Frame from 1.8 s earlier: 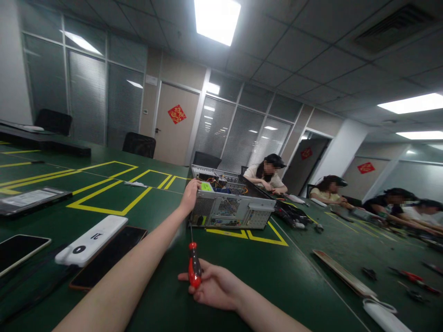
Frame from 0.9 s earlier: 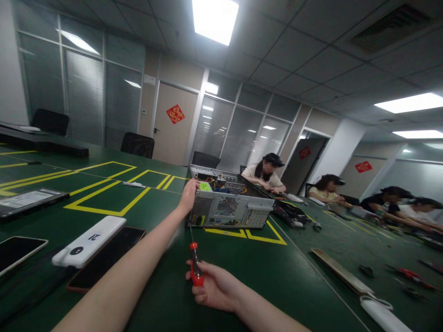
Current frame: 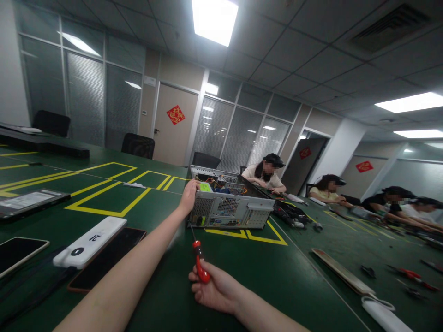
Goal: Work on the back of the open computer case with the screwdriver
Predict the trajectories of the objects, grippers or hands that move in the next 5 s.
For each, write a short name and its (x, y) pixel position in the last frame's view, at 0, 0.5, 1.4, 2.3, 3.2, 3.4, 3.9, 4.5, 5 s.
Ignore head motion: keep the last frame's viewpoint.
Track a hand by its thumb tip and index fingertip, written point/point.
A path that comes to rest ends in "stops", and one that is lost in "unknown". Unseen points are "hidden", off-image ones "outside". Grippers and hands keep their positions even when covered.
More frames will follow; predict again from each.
red and black screwdriver: (199, 255) (192, 258) (206, 256) (208, 255) (208, 254) (209, 252) (209, 252) (208, 253) (212, 255)
right hand: (197, 258)/(196, 270) (196, 271)/(189, 264) (209, 256)/(204, 262) (213, 253)/(204, 260) (212, 252)/(208, 261) (213, 251)/(209, 261) (212, 251)/(210, 259) (211, 252)/(208, 261) (216, 253)/(211, 261)

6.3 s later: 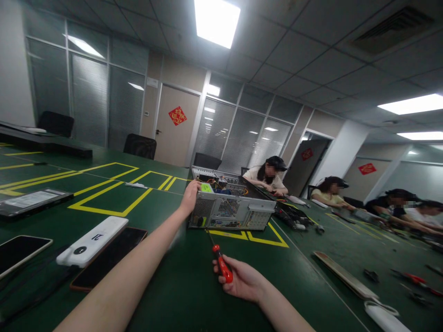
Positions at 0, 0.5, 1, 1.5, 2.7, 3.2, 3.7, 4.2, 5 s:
red and black screwdriver: (219, 258) (223, 252) (220, 257) (221, 257) hidden (228, 249) (226, 250) (225, 250) (221, 251)
right hand: (221, 255)/(216, 263) (229, 255)/(221, 258) (225, 258)/(219, 261) (231, 268)/(220, 257) unknown

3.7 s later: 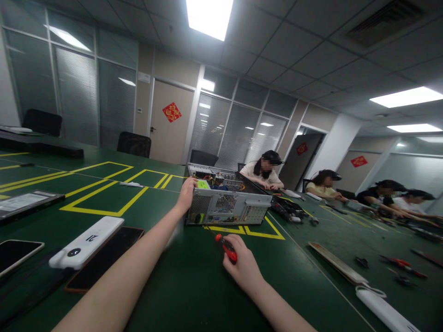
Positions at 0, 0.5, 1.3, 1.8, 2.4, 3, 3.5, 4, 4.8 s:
right hand: (223, 255)/(220, 242) (225, 255)/(223, 234) (219, 259)/(215, 242) (223, 259)/(216, 240) (222, 254)/(219, 235) (225, 254)/(219, 232) (225, 254)/(219, 233) (224, 257)/(219, 236) (223, 247)/(223, 256)

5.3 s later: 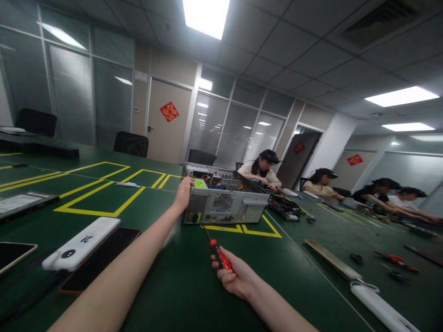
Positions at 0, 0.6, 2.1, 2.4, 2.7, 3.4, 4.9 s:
right hand: (220, 246)/(215, 256) (222, 249)/(220, 239) (223, 248)/(217, 254) (223, 247)/(219, 256) (222, 249)/(213, 256) (220, 247)/(211, 254) (222, 245)/(218, 252)

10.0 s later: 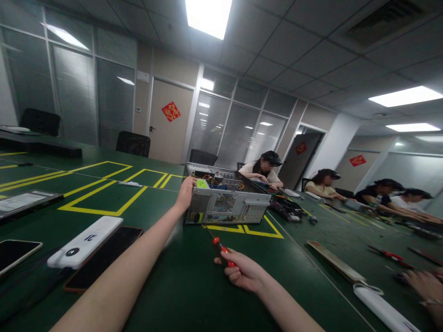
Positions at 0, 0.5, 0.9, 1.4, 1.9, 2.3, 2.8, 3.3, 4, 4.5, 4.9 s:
right hand: (220, 250)/(221, 250) (227, 244)/(219, 245) (223, 246)/(219, 248) (221, 247)/(219, 253) (227, 259)/(218, 252) (225, 260)/(217, 252) (222, 253)/(220, 255) (229, 248)/(218, 254) (223, 248)/(220, 255) (225, 252)/(218, 260) (222, 254)/(214, 261)

